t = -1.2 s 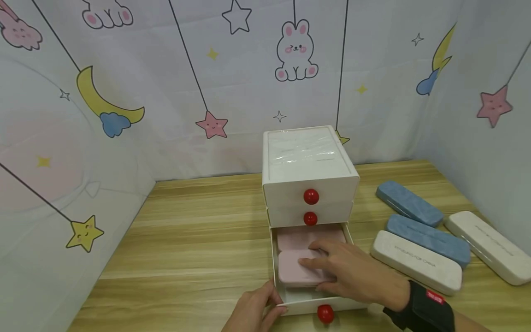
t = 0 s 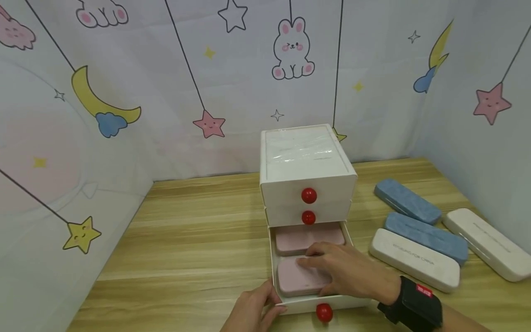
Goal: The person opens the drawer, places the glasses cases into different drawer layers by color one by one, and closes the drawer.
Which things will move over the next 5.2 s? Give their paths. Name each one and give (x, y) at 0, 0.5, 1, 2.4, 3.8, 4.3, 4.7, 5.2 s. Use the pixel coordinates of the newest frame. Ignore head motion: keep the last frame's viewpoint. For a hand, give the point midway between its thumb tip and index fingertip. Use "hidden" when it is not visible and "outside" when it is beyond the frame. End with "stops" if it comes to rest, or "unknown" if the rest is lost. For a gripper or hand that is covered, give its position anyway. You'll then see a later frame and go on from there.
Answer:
right hand: (303, 278) (303, 277) (302, 276) (352, 285) (342, 179) stops

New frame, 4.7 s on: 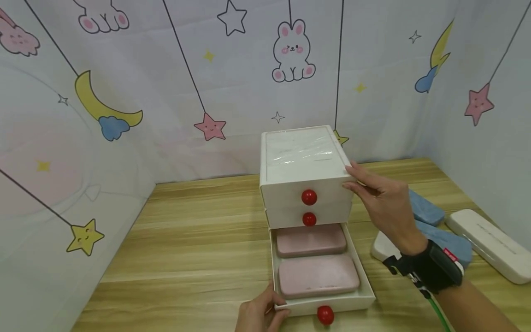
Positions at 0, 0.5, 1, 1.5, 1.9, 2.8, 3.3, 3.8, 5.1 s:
pink glasses case: (319, 275) (319, 275) (319, 275) (316, 274) (316, 274) (315, 272) (319, 270) (317, 268) (316, 258)
white drawer with red knob: (324, 304) (324, 304) (324, 304) (321, 302) (320, 302) (318, 301) (326, 297) (322, 294) (321, 283)
left hand: (284, 304) (284, 307) (284, 306) (280, 303) (280, 304) (278, 302) (285, 298) (282, 295) (283, 284)

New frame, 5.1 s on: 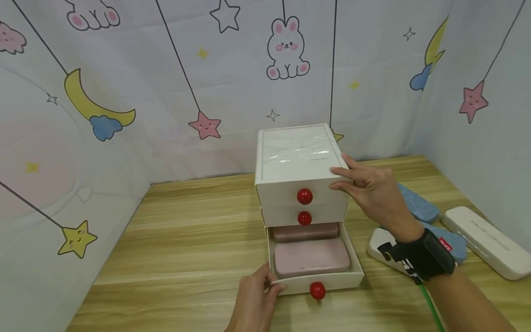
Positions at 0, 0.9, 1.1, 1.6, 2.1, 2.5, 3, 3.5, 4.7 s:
pink glasses case: (311, 257) (310, 249) (309, 247) (309, 246) (308, 242) (308, 238) (306, 235) (305, 232) (305, 229)
white drawer with red knob: (316, 282) (314, 273) (313, 270) (314, 269) (312, 264) (311, 260) (310, 255) (309, 250) (307, 242)
left hand: (278, 284) (277, 275) (277, 272) (277, 270) (277, 265) (276, 260) (275, 253) (273, 244) (270, 236)

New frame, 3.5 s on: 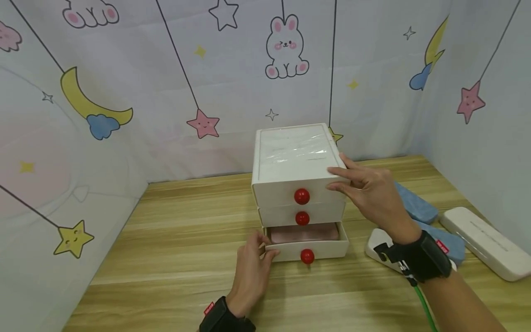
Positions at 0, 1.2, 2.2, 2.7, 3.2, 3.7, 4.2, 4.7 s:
white drawer with red knob: (307, 251) (305, 243) (303, 238) (301, 235) stops
left hand: (271, 245) (269, 236) (268, 235) (267, 234) (267, 232) (266, 234) (264, 225) (255, 198)
right hand: (325, 179) (325, 178) (325, 178) (325, 178) (325, 178) (324, 179) (325, 179) (336, 182)

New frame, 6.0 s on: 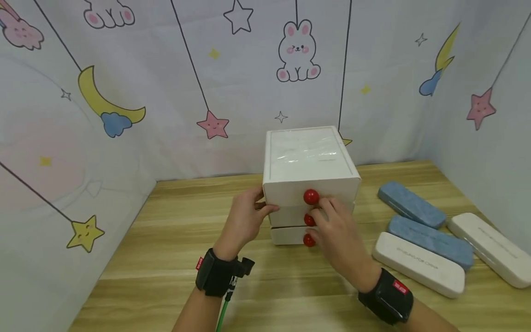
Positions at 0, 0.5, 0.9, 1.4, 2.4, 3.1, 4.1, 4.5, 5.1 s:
white drawer with red knob: (310, 216) (310, 216) (311, 217) (311, 219) (311, 220) (311, 222) (311, 226) (312, 229) (313, 233)
left hand: (273, 197) (272, 198) (272, 198) (272, 200) (269, 213) (271, 214) (270, 218) (271, 224) (271, 226)
right hand: (304, 222) (305, 220) (307, 219) (307, 220) (308, 223) (308, 225) (304, 230) (305, 234) (307, 239)

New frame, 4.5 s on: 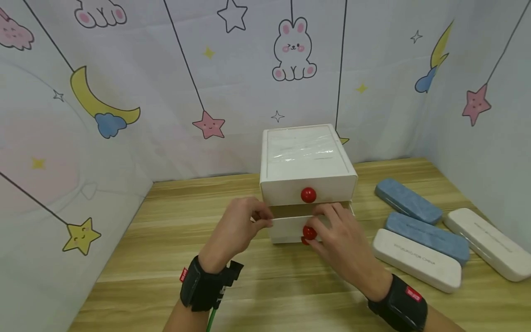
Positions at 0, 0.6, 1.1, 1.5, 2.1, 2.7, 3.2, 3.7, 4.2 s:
white drawer with red knob: (309, 228) (311, 232) (311, 236) (313, 240) (315, 247) (315, 255) (316, 262) (317, 269) (318, 273)
left hand: (268, 223) (269, 226) (268, 230) (271, 237) (270, 243) (269, 252) (269, 261) (268, 267) (269, 271)
right hand: (303, 233) (305, 238) (306, 242) (309, 247) (310, 254) (310, 263) (310, 269) (311, 277) (313, 280)

